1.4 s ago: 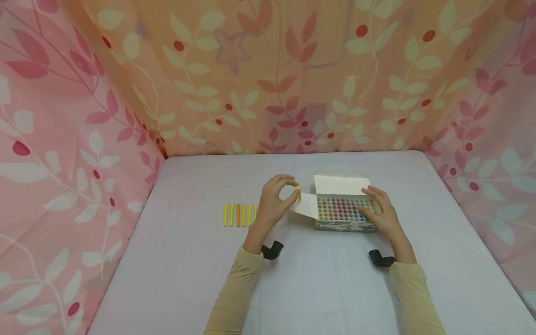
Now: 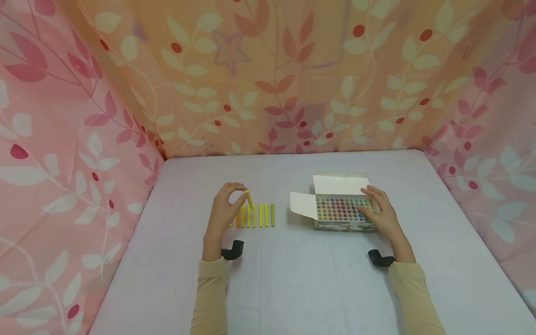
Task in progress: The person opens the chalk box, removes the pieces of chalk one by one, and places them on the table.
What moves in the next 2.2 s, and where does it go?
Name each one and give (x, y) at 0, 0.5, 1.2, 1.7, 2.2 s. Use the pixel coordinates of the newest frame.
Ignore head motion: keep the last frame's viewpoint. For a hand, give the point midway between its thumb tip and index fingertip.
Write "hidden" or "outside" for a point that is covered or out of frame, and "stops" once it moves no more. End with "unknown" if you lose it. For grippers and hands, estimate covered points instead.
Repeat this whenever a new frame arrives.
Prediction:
yellow chalk stick: (250, 200) (226, 203) (218, 213) stops
left hand: (245, 193) (221, 197) (213, 203) (216, 204) (217, 207)

